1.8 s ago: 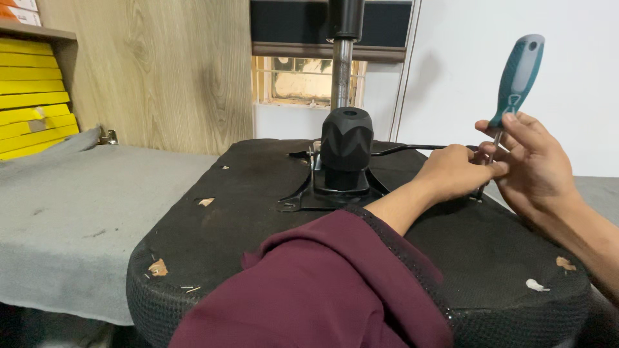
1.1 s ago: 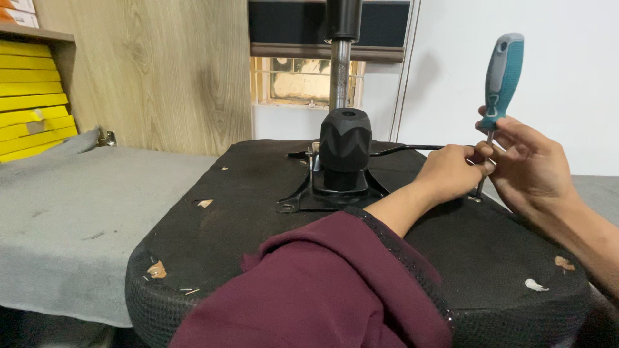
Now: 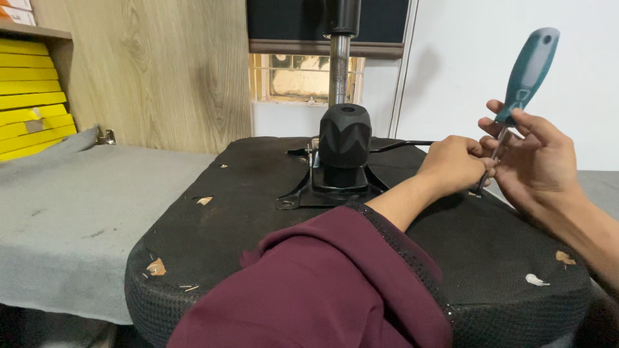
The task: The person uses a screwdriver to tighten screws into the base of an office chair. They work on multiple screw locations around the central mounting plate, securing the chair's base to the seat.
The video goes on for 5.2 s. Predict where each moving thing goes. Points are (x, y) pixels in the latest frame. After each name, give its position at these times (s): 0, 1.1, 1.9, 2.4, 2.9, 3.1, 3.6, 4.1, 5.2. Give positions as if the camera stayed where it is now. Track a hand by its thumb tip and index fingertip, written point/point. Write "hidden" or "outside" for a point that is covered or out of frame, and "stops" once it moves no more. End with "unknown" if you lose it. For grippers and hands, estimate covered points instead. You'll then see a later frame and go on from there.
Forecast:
teal and grey screwdriver: (516, 100) (513, 98) (501, 98) (509, 102) (511, 98) (502, 100) (507, 100) (502, 101) (513, 100)
left hand: (495, 162)/(489, 168) (494, 166)/(479, 170) (493, 164)/(488, 167) (489, 179)/(481, 176) (490, 180)/(483, 174) (495, 181)/(488, 180) (490, 191)/(479, 183) (483, 193)/(481, 178) (488, 187)/(488, 180)
right hand: (517, 115)/(492, 109) (512, 109)/(483, 120) (517, 113)/(496, 117) (526, 115)/(490, 116) (509, 111)/(483, 123) (517, 111)/(491, 110) (518, 104)/(489, 111) (497, 116)/(496, 111) (518, 114)/(502, 118)

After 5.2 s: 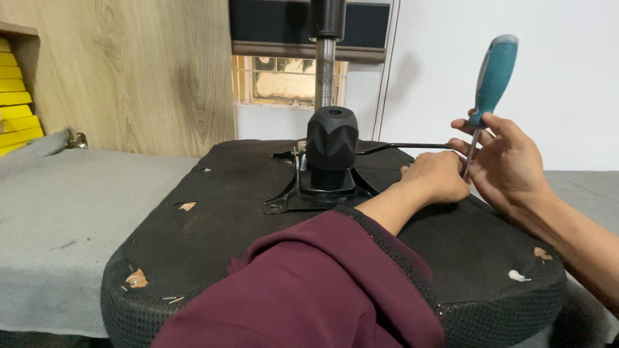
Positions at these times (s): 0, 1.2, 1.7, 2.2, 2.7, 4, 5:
left hand: (464, 187)/(464, 181) (461, 192)/(463, 170) (462, 193)/(459, 177) (460, 194)/(455, 184) (461, 192)/(455, 183) (456, 195)/(452, 194) (470, 196)/(459, 191)
right hand: (489, 118)/(475, 122) (483, 116)/(470, 117) (491, 112)/(464, 113) (490, 111)/(463, 108) (458, 122)/(474, 110) (494, 104)/(465, 106) (491, 64)/(515, 25)

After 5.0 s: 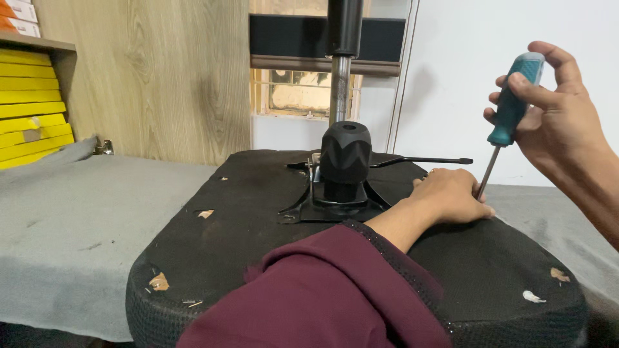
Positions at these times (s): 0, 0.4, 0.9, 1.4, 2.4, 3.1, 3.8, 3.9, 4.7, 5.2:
teal and grey screwdriver: (506, 122) (501, 121) (503, 120) (496, 121) (493, 120) (494, 125) (506, 120) (497, 122) (498, 123) (506, 121)
left hand: (487, 213)/(475, 207) (471, 205)/(481, 198) (472, 197)/(482, 193) (485, 185)/(481, 187) (491, 178)/(471, 166) (496, 176)/(480, 176) (500, 175)/(491, 182) (494, 171)/(494, 181) (499, 168)/(504, 178) (500, 174)/(489, 173)
right hand: (510, 82)/(535, 45) (531, 70)/(527, 47) (551, 59)/(531, 39) (510, 64)/(522, 48) (503, 79)/(498, 68) (489, 112)/(483, 102) (499, 131)/(484, 127) (501, 132)/(485, 131) (504, 132)/(491, 137) (491, 135)/(485, 128)

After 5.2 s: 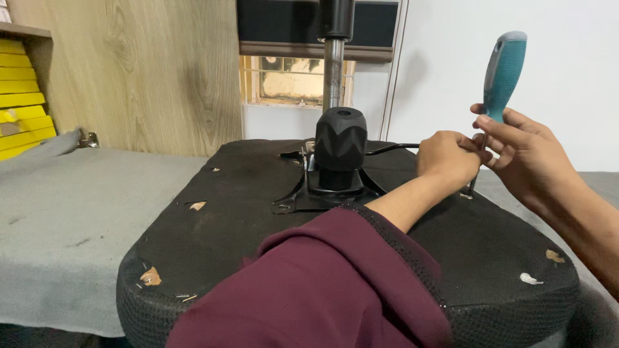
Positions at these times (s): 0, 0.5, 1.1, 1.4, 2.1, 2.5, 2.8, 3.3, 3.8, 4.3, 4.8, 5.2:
teal and grey screwdriver: (494, 103) (503, 103) (485, 102) (492, 103) (486, 105) (479, 104) (492, 103) (484, 104) (490, 104) (491, 104) (502, 104) (511, 103)
left hand: (489, 157)/(478, 157) (490, 163)/(476, 164) (490, 164)/(475, 168) (482, 160)/(490, 161) (486, 165)/(477, 163) (481, 158)/(481, 163) (495, 165)/(486, 165) (484, 154)/(476, 167) (483, 162)/(470, 164) (488, 165)/(480, 166) (486, 162)/(475, 163) (486, 168)/(481, 169)
right hand: (480, 118)/(474, 111) (487, 110)/(471, 112) (483, 111)/(472, 117) (479, 118)/(477, 107) (491, 113)/(475, 112) (478, 120)/(475, 110) (483, 119)/(481, 106) (479, 119)/(476, 112) (487, 114)/(480, 112) (479, 122)/(475, 108) (507, 106)/(481, 104) (484, 111)/(479, 117)

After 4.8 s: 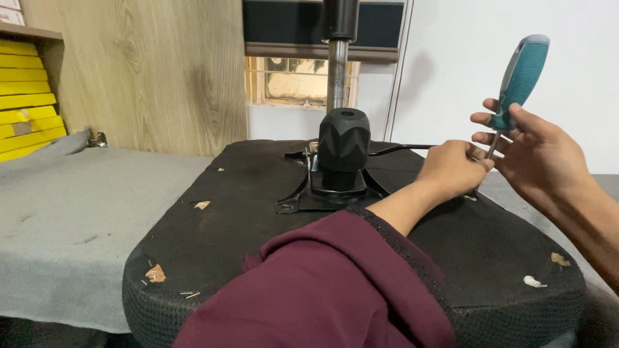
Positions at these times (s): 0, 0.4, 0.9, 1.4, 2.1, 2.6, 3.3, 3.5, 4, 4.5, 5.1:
teal and grey screwdriver: (510, 105) (518, 105) (496, 105) (498, 105) (499, 104) (504, 104) (496, 104) (495, 104) (500, 105) (499, 106) (511, 107)
left hand: (493, 164)/(481, 165) (493, 170)/(487, 171) (498, 170)/(478, 162) (487, 162)/(493, 167) (492, 154)/(491, 162) (492, 162)/(485, 161) (490, 168)/(484, 173) (499, 165)/(475, 160) (498, 167)/(479, 162) (492, 165)/(476, 158) (492, 167)/(487, 162)
right hand: (514, 107)/(488, 106) (491, 112)/(486, 118) (503, 114)/(483, 116) (504, 112)/(482, 113) (491, 116)/(478, 112) (488, 113)/(482, 109) (495, 114)/(481, 113) (493, 114)/(480, 114) (492, 115)/(481, 112) (491, 117)/(479, 114) (493, 121)/(485, 118)

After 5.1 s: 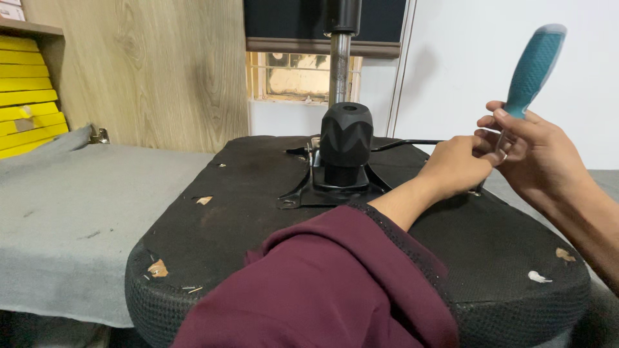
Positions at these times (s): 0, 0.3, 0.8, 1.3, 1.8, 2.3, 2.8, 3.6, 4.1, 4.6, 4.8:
teal and grey screwdriver: (518, 100) (508, 99) (503, 98) (510, 96) (497, 99) (497, 99) (504, 100) (493, 101) (497, 99) (497, 99) (504, 99)
right hand: (499, 113)/(491, 110) (509, 106)/(490, 106) (508, 112)/(490, 114) (515, 111)/(489, 114) (506, 111)/(485, 118) (506, 114)/(479, 117) (492, 121)/(491, 119) (517, 112)/(492, 122) (502, 112)/(489, 124) (501, 118)/(495, 120) (494, 119)/(498, 116)

